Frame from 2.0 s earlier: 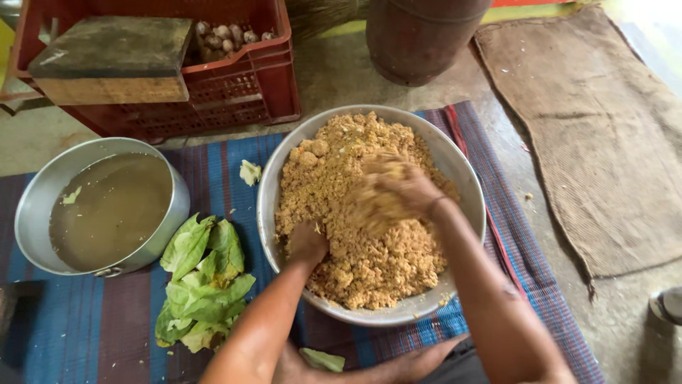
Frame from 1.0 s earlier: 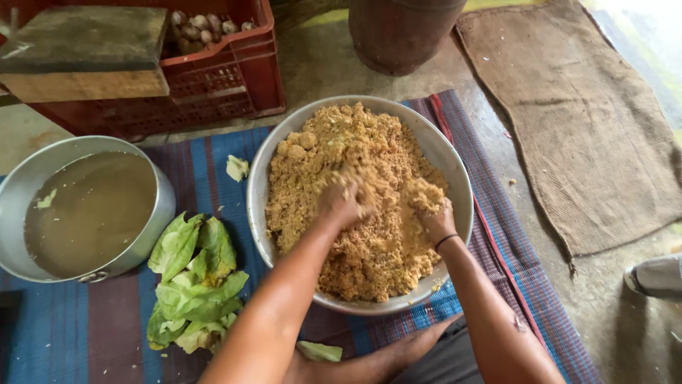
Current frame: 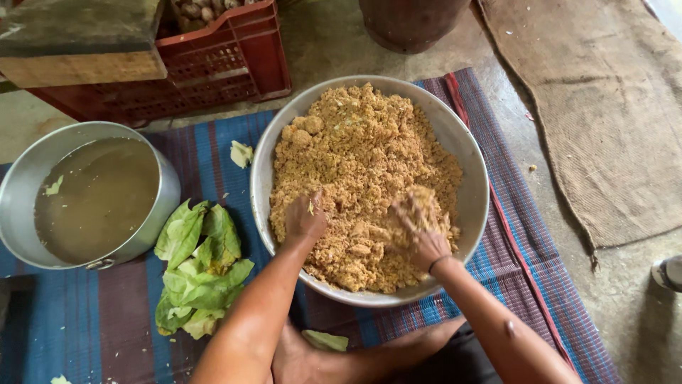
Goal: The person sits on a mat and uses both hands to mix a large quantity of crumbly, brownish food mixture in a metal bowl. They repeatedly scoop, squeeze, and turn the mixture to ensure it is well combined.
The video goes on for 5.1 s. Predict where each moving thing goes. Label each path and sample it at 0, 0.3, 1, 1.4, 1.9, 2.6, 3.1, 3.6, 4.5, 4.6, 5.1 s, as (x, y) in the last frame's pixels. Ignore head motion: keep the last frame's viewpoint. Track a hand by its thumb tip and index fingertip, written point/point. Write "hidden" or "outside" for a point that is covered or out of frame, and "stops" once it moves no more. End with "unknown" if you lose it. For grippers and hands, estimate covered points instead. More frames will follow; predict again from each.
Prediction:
left hand: (317, 197)/(313, 203) (316, 195)/(312, 201) (316, 188)/(308, 196) (330, 218)/(322, 212) (331, 243)/(324, 229) (321, 201)/(313, 198) (335, 216)/(304, 194) (305, 211)/(292, 201) (300, 204)/(303, 199) (323, 222)/(326, 216) (356, 254)/(359, 243)
right hand: (395, 244)/(399, 208) (404, 168)/(412, 132) (358, 219)/(376, 209) (365, 266)/(357, 231) (405, 164)/(419, 171) (359, 249)/(366, 237) (389, 178)/(396, 148) (335, 118)/(354, 121) (377, 259)/(386, 242) (386, 262)/(390, 255) (400, 180)/(412, 178)

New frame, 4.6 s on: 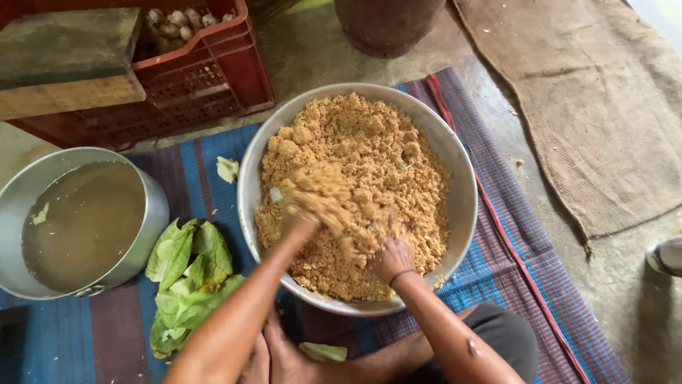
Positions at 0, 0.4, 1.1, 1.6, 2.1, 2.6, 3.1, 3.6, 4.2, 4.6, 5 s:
crumbly brown food mixture: (352, 197) (350, 193) (344, 194) (352, 191) (357, 200) (352, 189) (351, 177) (346, 186) (347, 194) (346, 189) (343, 195)
left hand: (311, 226)/(313, 219) (344, 255)/(347, 243) (330, 198)/(329, 193) (360, 166)/(347, 168) (405, 144)/(400, 155) (300, 213)/(289, 227) (300, 200)/(295, 224) (313, 200)/(320, 204) (361, 159)/(358, 162) (393, 148)/(368, 143) (355, 196)/(331, 185)
right hand: (377, 261)/(380, 253) (386, 177)/(398, 174) (364, 215)/(371, 205) (371, 185)/(364, 177) (388, 185)/(394, 176) (417, 260)/(388, 267) (339, 204)/(336, 224) (343, 197)/(342, 190) (415, 162)/(423, 145) (410, 165)/(415, 152) (396, 133)/(405, 134)

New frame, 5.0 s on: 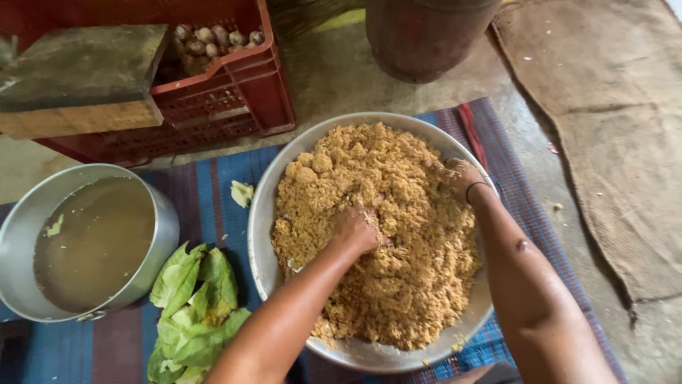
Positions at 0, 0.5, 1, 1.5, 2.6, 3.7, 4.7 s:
left hand: (389, 244)/(363, 227) (369, 206)/(371, 198) (369, 197)/(370, 195) (387, 206)/(381, 204) (345, 258)/(338, 243) (326, 232)/(325, 224) (348, 252)/(349, 251)
right hand: (438, 170)/(447, 169) (416, 206)/(415, 204) (371, 289)/(365, 271) (354, 259)/(355, 254) (373, 215)/(366, 194) (357, 228)/(374, 213) (399, 200)/(406, 184)

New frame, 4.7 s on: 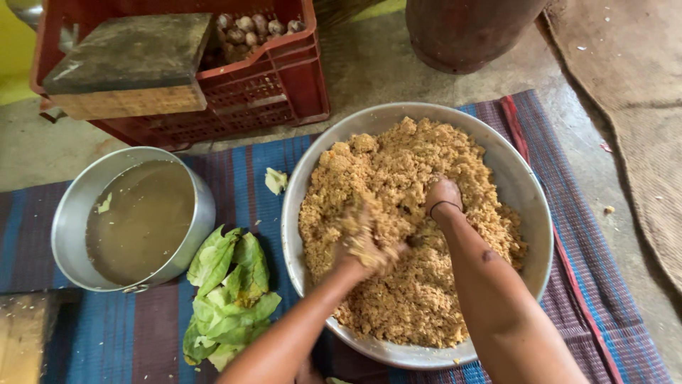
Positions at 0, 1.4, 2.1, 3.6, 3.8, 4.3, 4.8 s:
crumbly brown food mixture: (407, 230) (411, 274) (396, 346) (398, 290) (404, 264) (398, 266) (414, 263)
left hand: (372, 249)/(373, 248) (411, 233)/(413, 233) (460, 200)/(445, 201) (399, 225)/(386, 226) (389, 232)/(386, 228) (415, 363)/(402, 342) (406, 377)/(408, 364)
right hand: (427, 201)/(436, 185) (505, 259)/(497, 261) (498, 236)/(480, 230) (417, 272)/(415, 273) (454, 251)/(440, 250) (476, 293)/(486, 286) (450, 308)/(470, 290)

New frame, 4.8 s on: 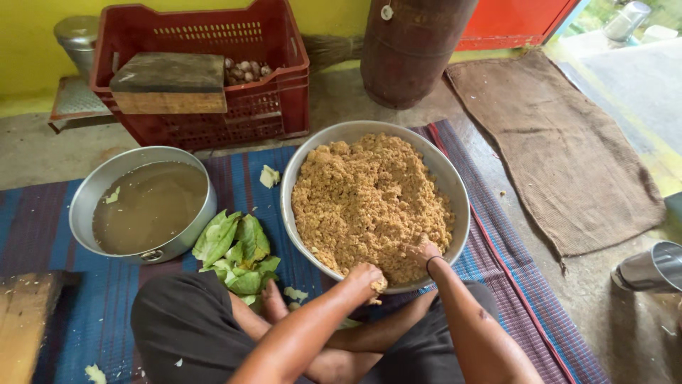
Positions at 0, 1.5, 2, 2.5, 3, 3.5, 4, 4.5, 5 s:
crumbly brown food mixture: (371, 209) (354, 211) (353, 212) (355, 212) (352, 220) (360, 203) (355, 217) (352, 211) (352, 219)
wide metal mixing bowl: (375, 207) (357, 215) stops
left hand: (373, 298)/(374, 289) (335, 223)/(327, 210) (308, 202)/(284, 188) (332, 174)/(319, 185) (309, 178)/(339, 187) (366, 126)/(361, 127) (388, 186)/(377, 183) (339, 242)/(331, 231) (312, 216)/(310, 218)
right hand: (399, 247)/(411, 238) (383, 243)/(381, 232) (382, 248)/(378, 250) (370, 229)/(363, 243) (362, 211)/(362, 215) (383, 158)/(378, 156) (402, 218)/(400, 208) (357, 263)/(358, 217) (355, 219)/(338, 193)

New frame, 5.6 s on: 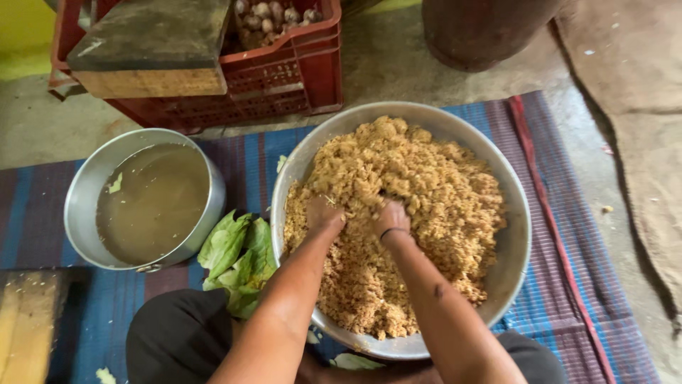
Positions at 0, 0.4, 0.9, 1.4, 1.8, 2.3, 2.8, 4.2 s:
left hand: (338, 215)/(334, 214) (338, 221)/(333, 216) (328, 214)/(301, 214) (335, 211)/(328, 234) (386, 219)/(367, 225) (410, 174)/(407, 192) (410, 214)/(394, 193) (369, 241)/(343, 229)
right hand: (366, 216)/(382, 210) (387, 287)/(392, 252) (371, 302)/(388, 288) (366, 264)/(363, 252) (406, 228)/(399, 225) (457, 181)/(452, 190) (467, 216)/(474, 202) (390, 257)/(383, 252)

